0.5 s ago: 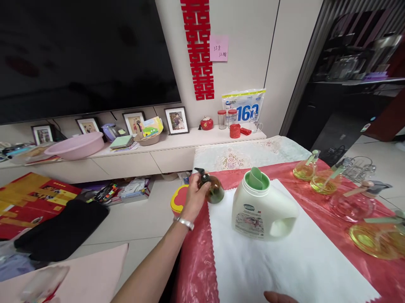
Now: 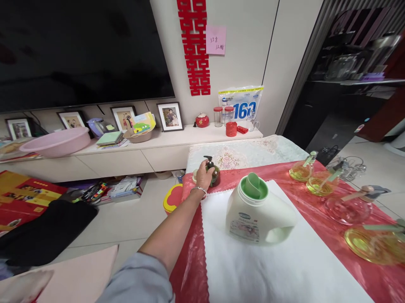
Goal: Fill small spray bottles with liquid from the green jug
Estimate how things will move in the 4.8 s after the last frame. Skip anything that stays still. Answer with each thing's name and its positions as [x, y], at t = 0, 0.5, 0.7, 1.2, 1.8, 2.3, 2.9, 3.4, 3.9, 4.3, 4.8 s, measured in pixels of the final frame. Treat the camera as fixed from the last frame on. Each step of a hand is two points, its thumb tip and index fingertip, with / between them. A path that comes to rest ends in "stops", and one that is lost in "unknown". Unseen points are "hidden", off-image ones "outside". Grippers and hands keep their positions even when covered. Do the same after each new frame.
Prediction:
ribbed yellow bottle: [371, 244] [371, 244] [371, 244] [371, 244] [371, 244] [371, 244] [378, 246] outside outside [253, 300] outside
grey and green spray head: [397, 229] [397, 229] [397, 229] [397, 229] [397, 229] [397, 229] outside [376, 295] outside [277, 300] outside
left hand: [213, 168]/[210, 160] [191, 214]/[189, 204] [192, 227]/[193, 216] [213, 245]/[205, 223] [215, 248]/[217, 230] [204, 253]/[212, 241] [219, 274]/[230, 264] outside/[269, 270] outside outside/[258, 265] outside/[270, 278]

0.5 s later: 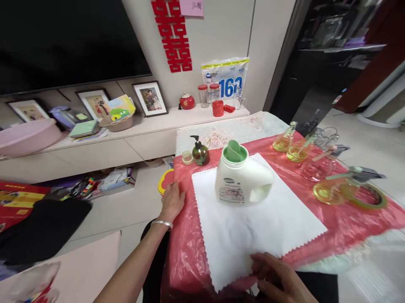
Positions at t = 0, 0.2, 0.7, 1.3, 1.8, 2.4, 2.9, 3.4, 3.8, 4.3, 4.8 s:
ribbed yellow bottle: [330, 191] [330, 191] [330, 191] [330, 191] [330, 191] [335, 192] [294, 234] [247, 250] [238, 244] [240, 250] [235, 251]
grey and green spray head: [363, 175] [363, 175] [363, 175] [363, 175] [363, 175] [362, 177] [322, 217] [259, 240] [252, 236] [262, 245] [404, 200]
left hand: [183, 191]/[181, 183] [185, 202]/[186, 193] [206, 213]/[197, 197] [207, 215]/[208, 201] [198, 221]/[204, 211] [212, 233]/[221, 225] [276, 280]/[251, 223] [277, 267]/[266, 239] [248, 252]/[242, 220] [254, 267]/[250, 226] [239, 275]/[235, 230]
right hand: [260, 279]/[252, 260] [288, 248]/[283, 242] [306, 217]/[316, 226] [307, 222]/[321, 234] [326, 211]/[332, 220] [348, 178]/[352, 184] [302, 224]/[308, 214] [253, 245]/[240, 231] [246, 238]/[242, 209] [251, 255]/[240, 235] [354, 205]/[355, 193]

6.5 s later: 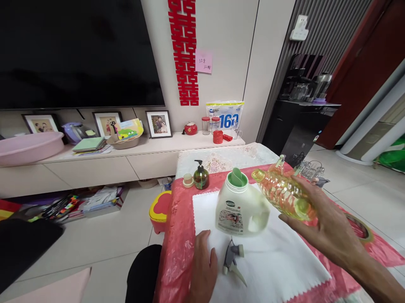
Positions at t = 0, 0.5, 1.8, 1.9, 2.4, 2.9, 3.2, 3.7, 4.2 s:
ribbed yellow bottle: [267, 216] [277, 182] [277, 174] [277, 173] [280, 170] [279, 166] [278, 164] [271, 164] [265, 164]

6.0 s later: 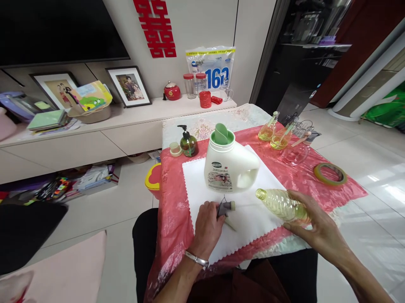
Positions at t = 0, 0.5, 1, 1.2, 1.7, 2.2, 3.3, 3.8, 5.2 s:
ribbed yellow bottle: [283, 206] [280, 208] [289, 205] [282, 206] [264, 213] [250, 219] [247, 227] [248, 231] [242, 226]
grey and green spray head: [224, 209] [226, 209] [196, 209] [193, 210] [203, 213] [208, 217] [206, 225] [205, 228] [202, 224]
left hand: [219, 217]/[219, 208] [223, 214]/[222, 204] [204, 208]/[201, 205] [199, 210]/[197, 205] [209, 214]/[208, 209] [214, 220]/[214, 214] [222, 232]/[217, 220] [222, 235]/[217, 226] [219, 231]/[213, 222]
right hand: [286, 219]/[289, 195] [282, 219]/[285, 195] [294, 215]/[296, 192] [288, 216]/[288, 193] [272, 223]/[267, 199] [263, 231]/[255, 204] [263, 242]/[257, 203] [267, 237]/[256, 203] [265, 219]/[250, 204]

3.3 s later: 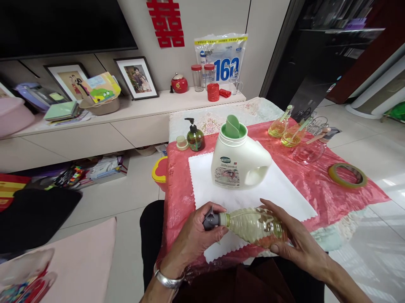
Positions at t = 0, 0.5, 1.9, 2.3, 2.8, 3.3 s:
right hand: [271, 242]/[266, 202] [276, 237]/[264, 202] [274, 219]/[258, 202] [274, 223]/[258, 208] [274, 223]/[255, 213] [275, 213]/[260, 200]

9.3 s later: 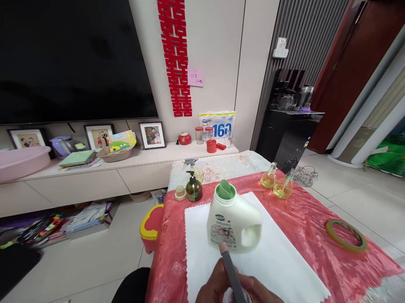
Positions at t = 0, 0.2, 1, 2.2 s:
clear pink bottle: hidden hidden [281, 267] [249, 184]
grey and pink spray head: hidden hidden [162, 254] [188, 274]

